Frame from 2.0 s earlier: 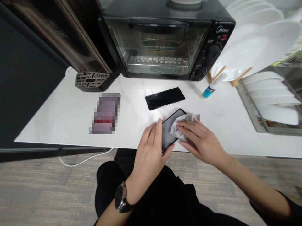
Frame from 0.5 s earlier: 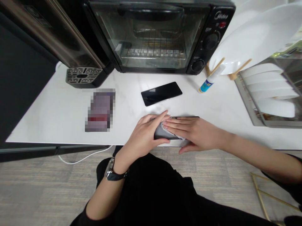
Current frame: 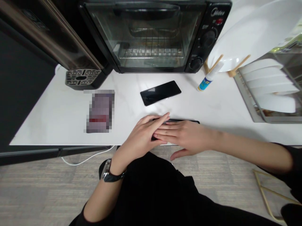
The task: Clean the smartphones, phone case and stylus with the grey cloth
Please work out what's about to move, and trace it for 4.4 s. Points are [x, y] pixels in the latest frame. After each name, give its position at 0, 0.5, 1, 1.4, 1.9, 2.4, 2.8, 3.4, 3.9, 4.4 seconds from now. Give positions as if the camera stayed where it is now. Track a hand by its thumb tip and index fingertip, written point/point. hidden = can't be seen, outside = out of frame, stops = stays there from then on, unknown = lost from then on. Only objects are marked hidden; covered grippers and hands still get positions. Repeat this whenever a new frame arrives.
grey cloth: [181, 130] [186, 130] [169, 132] [188, 133] [172, 134] [188, 140] [181, 133] [177, 127] [163, 127] [181, 127]
left hand: [167, 142]/[171, 113] [165, 142]/[167, 111] [166, 142]/[166, 110] [166, 141]/[165, 108] [166, 144]/[166, 110] [167, 144]/[166, 111] [166, 144]/[166, 111] [166, 142]/[165, 110] [165, 142]/[163, 112] [164, 141]/[165, 113]
right hand: [169, 161]/[154, 136] [196, 157]/[182, 137] [171, 151]/[157, 129] [197, 161]/[182, 136] [168, 155]/[155, 129] [197, 153]/[182, 134] [198, 137]/[183, 139] [186, 149]/[175, 127] [166, 153]/[152, 130] [188, 149]/[176, 132]

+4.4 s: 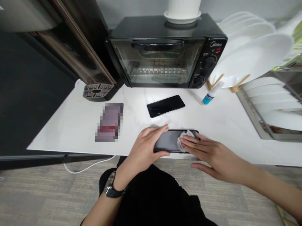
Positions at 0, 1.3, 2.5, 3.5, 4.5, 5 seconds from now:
grey cloth: [186, 140] [178, 121] [191, 117] [166, 145] [192, 127] [192, 132]
translucent black phone case: [176, 141] [171, 119] [182, 101] stops
silver smartphone with barcode sticker: [166, 106] [160, 107] [169, 134] [177, 137] stops
left hand: [168, 153]/[170, 125] [154, 119]/[156, 105] [162, 137]/[159, 137] [173, 155]/[162, 131] [176, 154]/[160, 131] [176, 155]/[160, 132]
right hand: [193, 163]/[180, 145] [187, 124]/[177, 127] [183, 112]/[177, 110] [165, 161]/[162, 140] [181, 147]/[182, 121] [181, 158]/[181, 128]

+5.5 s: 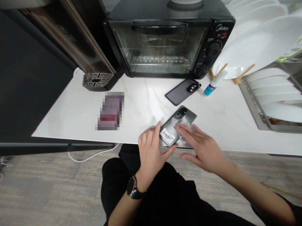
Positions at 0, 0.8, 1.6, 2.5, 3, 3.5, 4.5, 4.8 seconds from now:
grey cloth: [184, 132] [193, 115] [190, 111] [168, 133] [174, 120] [192, 112] [169, 137] [185, 115]
right hand: [177, 158]/[176, 127] [185, 136]/[185, 111] [177, 132]/[180, 109] [166, 177]/[160, 139] [164, 160]/[166, 120] [177, 136]/[189, 105] [162, 181]/[163, 132] [171, 141]/[180, 107]

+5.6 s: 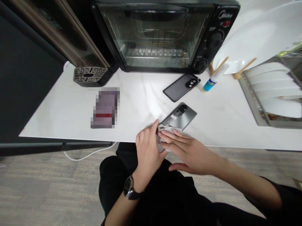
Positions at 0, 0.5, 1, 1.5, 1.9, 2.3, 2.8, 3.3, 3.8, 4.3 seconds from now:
grey cloth: [167, 134] [171, 129] [189, 115] [180, 115] [185, 119] [186, 114] [183, 125] [181, 130] [190, 110] [180, 113]
left hand: [170, 140]/[157, 121] [175, 142]/[157, 121] [175, 142]/[158, 121] [173, 142]/[158, 121] [174, 142]/[157, 121] [174, 142]/[158, 120] [174, 142]/[159, 121] [172, 142]/[172, 127] [173, 141]/[165, 126] [174, 141]/[160, 121]
right hand: [168, 165]/[162, 139] [175, 162]/[165, 131] [180, 146]/[178, 117] [171, 146]/[168, 116] [174, 149]/[173, 118] [178, 146]/[178, 116] [179, 150]/[179, 123] [182, 146]/[179, 125] [182, 134]/[184, 113] [173, 133]/[173, 112]

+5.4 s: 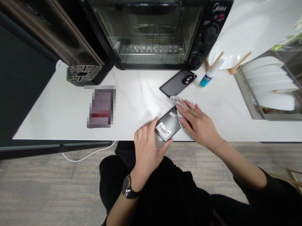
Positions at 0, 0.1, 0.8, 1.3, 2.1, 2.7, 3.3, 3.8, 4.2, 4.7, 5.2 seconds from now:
grey cloth: [178, 103] [178, 103] [161, 131] [171, 110] [170, 110] [170, 110] [170, 110] [171, 109] [173, 114] [182, 111] [164, 139]
left hand: [172, 138]/[157, 118] [171, 138]/[157, 118] [168, 138]/[156, 118] [163, 139]/[163, 133] [156, 141]/[157, 141] [168, 147]/[160, 134] [169, 146]/[161, 136] [171, 141]/[159, 120] [169, 141]/[157, 119] [169, 140]/[158, 119] [166, 141]/[158, 119]
right hand: [182, 119]/[176, 105] [181, 120]/[176, 105] [168, 146]/[156, 136] [179, 127]/[170, 114] [179, 127]/[170, 114] [179, 127]/[170, 114] [179, 127]/[170, 114] [178, 127]/[170, 113] [173, 142]/[168, 118] [172, 140]/[170, 112] [169, 158]/[161, 130]

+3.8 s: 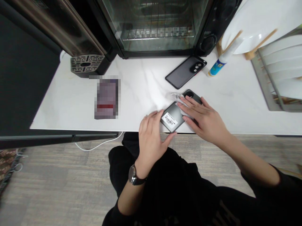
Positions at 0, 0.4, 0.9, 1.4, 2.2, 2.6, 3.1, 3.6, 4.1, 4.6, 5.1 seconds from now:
grey cloth: [177, 100] [179, 105] [189, 101] [170, 130] [172, 124] [177, 111] [183, 106] [188, 99] [186, 100] [185, 99] [187, 101]
right hand: [184, 119]/[176, 104] [178, 133]/[174, 109] [178, 131]/[176, 103] [174, 148]/[166, 121] [175, 139]/[168, 114] [178, 132]/[176, 105] [183, 124]/[180, 101] [186, 114]/[185, 95] [184, 117]/[184, 94] [183, 120]/[181, 101] [184, 119]/[182, 103]

